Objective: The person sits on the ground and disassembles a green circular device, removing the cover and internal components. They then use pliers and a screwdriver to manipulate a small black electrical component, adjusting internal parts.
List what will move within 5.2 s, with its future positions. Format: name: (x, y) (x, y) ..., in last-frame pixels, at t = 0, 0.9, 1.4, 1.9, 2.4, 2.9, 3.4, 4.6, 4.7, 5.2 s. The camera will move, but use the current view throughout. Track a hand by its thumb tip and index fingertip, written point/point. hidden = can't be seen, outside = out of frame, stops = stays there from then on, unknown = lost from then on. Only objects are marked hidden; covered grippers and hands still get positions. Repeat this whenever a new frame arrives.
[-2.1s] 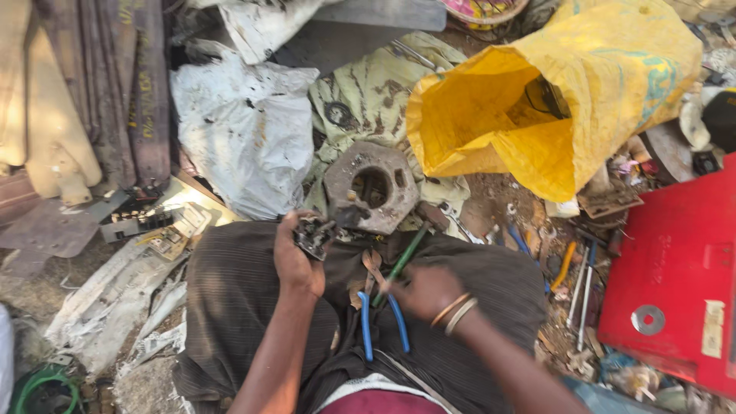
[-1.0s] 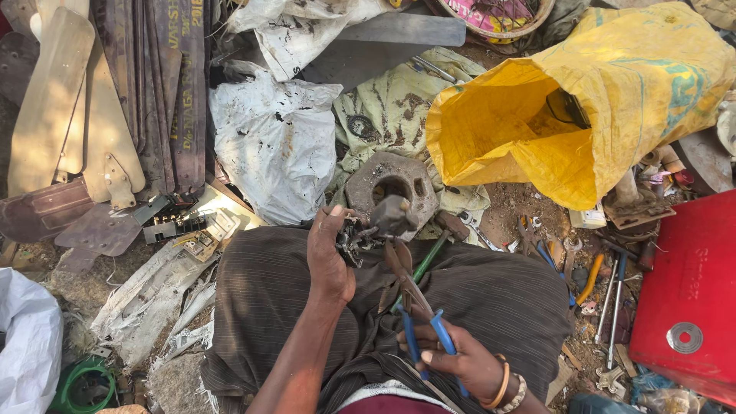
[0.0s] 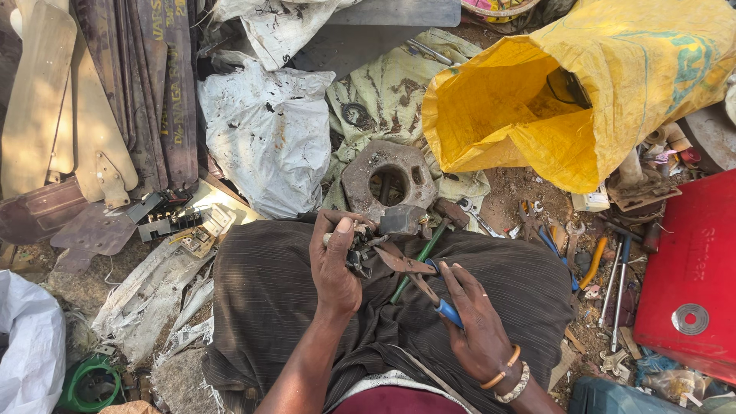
small black electrical component: (361, 245) (383, 258) (389, 258) (385, 255) (369, 254) (354, 253) (331, 265) (346, 281) (353, 279) (343, 294)
blue-handled cutting pliers: (420, 277) (425, 292) (425, 293) (418, 287) (463, 253) (410, 263) (477, 194) (470, 199) stops
dark plastic cover piece: (401, 220) (460, 226) (484, 211) (463, 223) (486, 177) (486, 177) hidden hidden hidden hidden
left hand: (345, 224)/(355, 222) (379, 247)/(385, 242) (380, 237)/(386, 238) (375, 240)/(374, 230) (347, 227)/(374, 234) (331, 228)/(361, 229) (314, 239)/(340, 242) (333, 256)/(357, 260) (337, 256)/(361, 260) (329, 268)/(355, 266)
right hand: (444, 318)/(444, 263) (449, 318)/(449, 276) (442, 330)/(458, 287) (432, 310)/(444, 299) (443, 296)/(436, 279) (396, 296)/(391, 277) (493, 214)/(499, 188) (527, 330)/(556, 313) (522, 334)/(551, 317) (539, 336)/(564, 322)

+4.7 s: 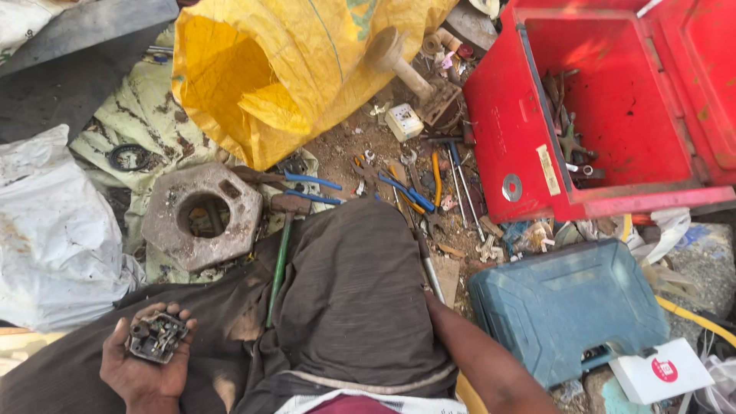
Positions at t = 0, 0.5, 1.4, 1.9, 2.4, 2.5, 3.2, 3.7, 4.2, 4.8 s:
small black electrical component: (156, 336) (141, 362) (116, 378) (104, 366) (120, 321) (131, 308) (139, 296) (140, 294) (135, 293) (130, 297)
green-handled screwdriver with yellow shaft: hidden hidden (400, 234) (226, 343) (190, 305) (197, 295) (216, 286) (215, 289) (213, 289) (197, 281)
left hand: (115, 328)/(157, 310) (99, 351)/(141, 325) (65, 382)/(111, 342) (50, 359)/(99, 337) (86, 300)/(122, 296) (99, 286)/(131, 284) (117, 267)/(144, 273) (121, 268)/(149, 274) (120, 273)/(145, 274) (107, 279)/(134, 274)
right hand: (379, 262)/(393, 233) (396, 254)/(408, 229) (382, 286)/(360, 263) (253, 353)/(244, 325) (213, 314)/(206, 289) (216, 303)/(212, 278) (233, 294)/(232, 272) (229, 295)/(233, 280) (220, 283)/(226, 286) (214, 284)/(203, 272)

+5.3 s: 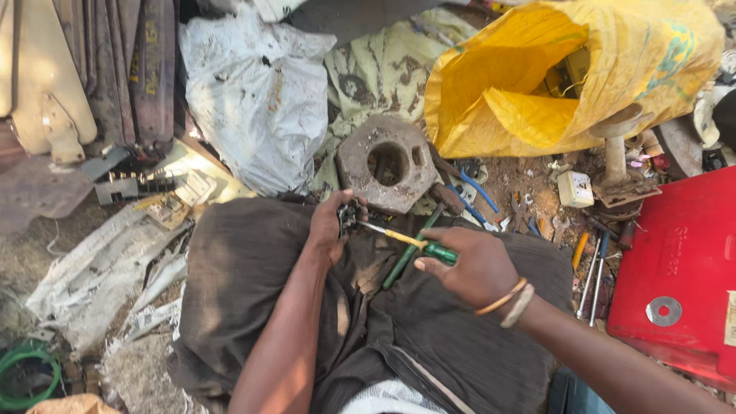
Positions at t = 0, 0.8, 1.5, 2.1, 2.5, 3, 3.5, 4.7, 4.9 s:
small black electrical component: (347, 216) (348, 214) (354, 214) (350, 215) (354, 202) (348, 204) (349, 212) (340, 208) (341, 207)
green-handled screwdriver with yellow shaft: (412, 241) (411, 243) (425, 244) (413, 236) (419, 216) (410, 219) (408, 226) (418, 252) (420, 249)
left hand: (348, 193)/(361, 201) (345, 193)/(358, 201) (352, 191)/(365, 198) (349, 190)/(362, 199) (346, 176)/(362, 185) (341, 179)/(357, 187) (341, 184)/(359, 192) (327, 180)/(352, 188) (329, 179)/(353, 189)
right hand: (426, 255)/(422, 243) (420, 254)/(421, 248) (431, 245)/(431, 244) (426, 249)/(424, 226) (436, 226)/(450, 206) (436, 233)/(438, 207) (437, 245)/(441, 208) (447, 269)/(450, 255) (449, 263)/(450, 251)

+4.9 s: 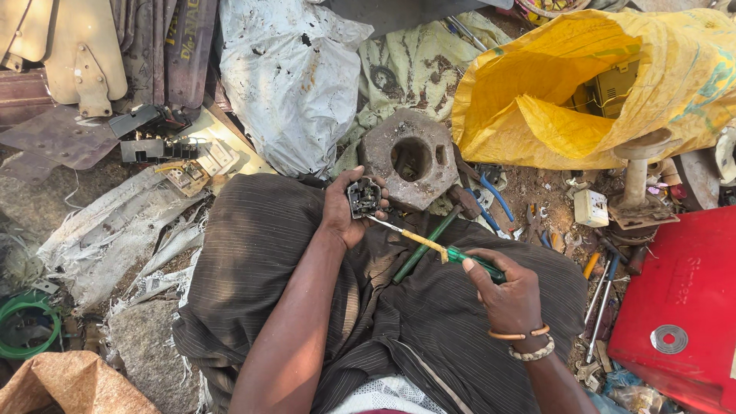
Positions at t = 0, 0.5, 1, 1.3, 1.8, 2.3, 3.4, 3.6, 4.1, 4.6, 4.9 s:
green-handled screwdriver with yellow shaft: (438, 248) (427, 250) (438, 244) (439, 243) (437, 237) (428, 244) (439, 248) (440, 247) (439, 249) (426, 250) (421, 258)
right hand: (467, 266)/(467, 255) (452, 273)/(457, 258) (463, 263)/(471, 248) (465, 260)/(473, 245) (467, 262)/(469, 237) (450, 263)/(458, 248) (463, 265)/(460, 247) (462, 263)/(461, 244) (461, 266)/(460, 248) (459, 282)/(441, 251) (440, 268)/(435, 260)

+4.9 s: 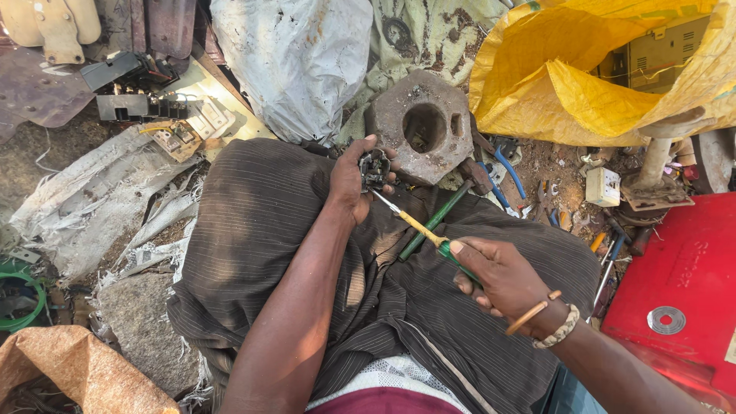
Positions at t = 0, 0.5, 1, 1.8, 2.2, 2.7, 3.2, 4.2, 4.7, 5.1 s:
small black electrical component: (374, 169) (371, 171) (370, 156) (362, 157) (359, 155) (369, 157) stops
green-handled screwdriver with yellow shaft: (434, 238) (444, 225) (438, 233) (412, 241) (401, 248) (413, 241) (418, 235) (445, 198) (443, 199) (443, 161)
left hand: (371, 140)/(391, 155) (364, 143)/(390, 152) (355, 131)/(383, 142) (339, 138)/(373, 131) (339, 139)/(371, 127) (349, 139)/(381, 127) (352, 141)/(385, 132) (353, 144)/(377, 135) (355, 147)/(381, 138) (350, 145)/(382, 149)
right hand: (454, 249)/(448, 240) (456, 250)/(463, 218) (460, 254)/(459, 231) (421, 263)/(430, 245) (409, 272)/(418, 253) (419, 269)/(431, 247) (428, 259)/(427, 239) (468, 217)/(486, 198) (470, 221)/(479, 203) (443, 156)/(477, 133)

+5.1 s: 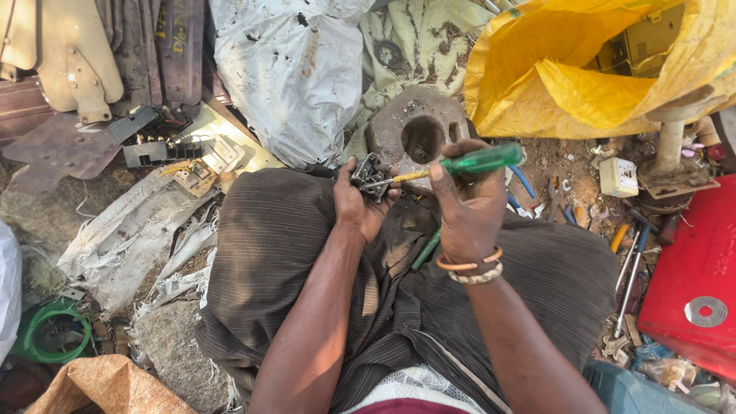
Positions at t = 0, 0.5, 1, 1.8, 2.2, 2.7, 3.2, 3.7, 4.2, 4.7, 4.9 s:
small black electrical component: (371, 176) (377, 175) (377, 176) (376, 177) (379, 176) hidden hidden hidden (378, 179) (380, 194) (381, 197)
green-handled screwdriver with yellow shaft: (435, 170) (435, 163) (446, 167) (442, 171) (444, 170) (378, 188) (388, 187) (391, 191) (466, 192) (400, 185) (396, 187)
left hand: (350, 161)/(382, 162) (352, 160)/(383, 162) (354, 161)/(386, 162) (352, 162)/(384, 163) (354, 162)/(386, 162) (361, 164)/(381, 169) (366, 163)/(385, 167) (369, 158)/(385, 169) (367, 156)/(379, 157) (374, 176)/(386, 158) (376, 167)/(400, 171)
right hand: (433, 165)/(465, 139) (413, 164)/(446, 139) (424, 162)/(452, 144) (423, 166)/(451, 149) (424, 167)/(453, 148) (367, 192)/(378, 185) (374, 197)/(382, 189) (378, 204)/(388, 195) (465, 242)/(469, 202) (370, 225)/(383, 207) (377, 221)/(384, 205)

